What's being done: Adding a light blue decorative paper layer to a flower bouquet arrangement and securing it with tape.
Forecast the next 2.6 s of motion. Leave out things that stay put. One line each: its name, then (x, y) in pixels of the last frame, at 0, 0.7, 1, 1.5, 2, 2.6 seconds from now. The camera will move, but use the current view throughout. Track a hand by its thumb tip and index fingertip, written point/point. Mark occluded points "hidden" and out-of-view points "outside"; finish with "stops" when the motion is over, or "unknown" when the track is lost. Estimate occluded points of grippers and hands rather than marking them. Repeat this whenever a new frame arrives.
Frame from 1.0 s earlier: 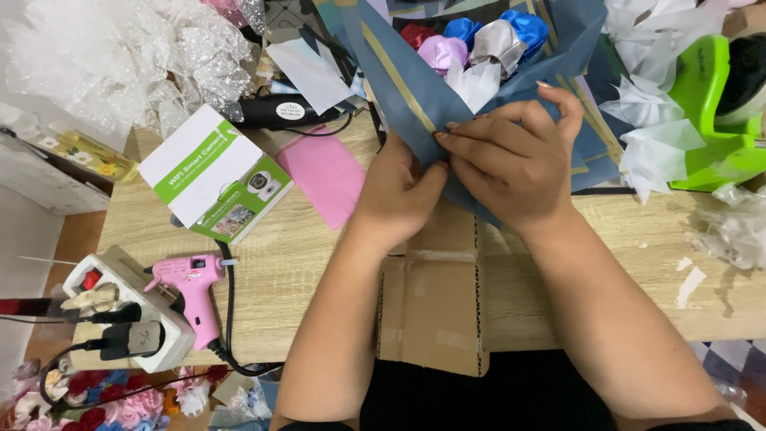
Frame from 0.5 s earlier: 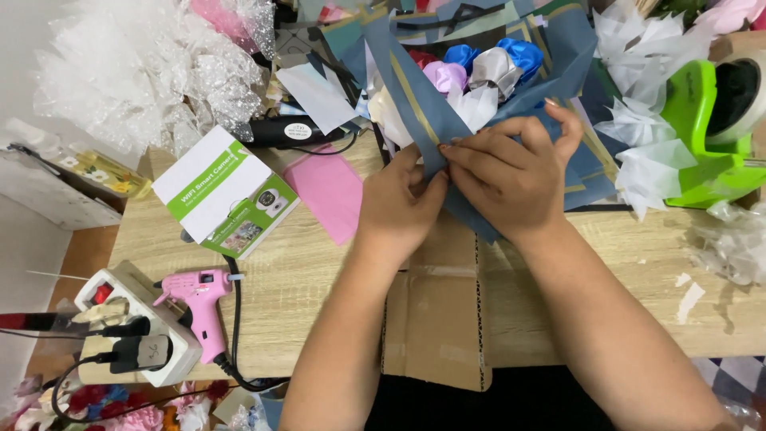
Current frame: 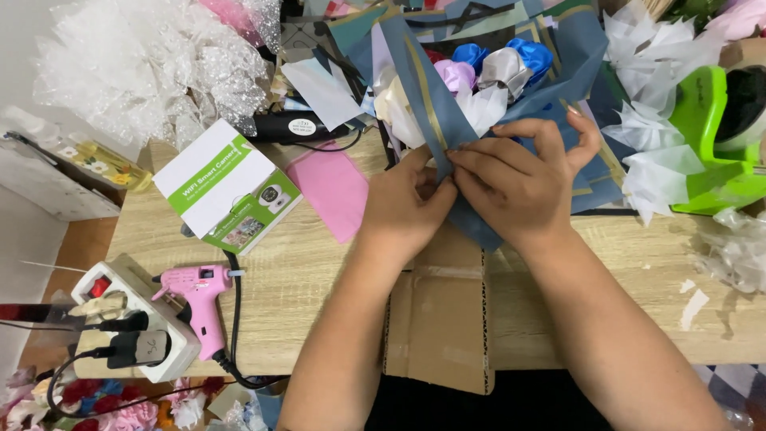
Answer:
blue wrapping paper sheet with gold stripe: (433, 122) (444, 119) (446, 117) (459, 117) (445, 127) (446, 124)
left hand: (447, 182)/(453, 160) (449, 182)/(447, 152) (448, 181)/(447, 155) (447, 186)/(461, 165) (451, 182)/(436, 190) (457, 174)/(429, 195)
right hand: (462, 144)/(456, 155) (468, 145)/(458, 154) (470, 143)/(463, 157) (474, 151)/(469, 156) (471, 145)/(459, 148) (514, 141)/(474, 154)

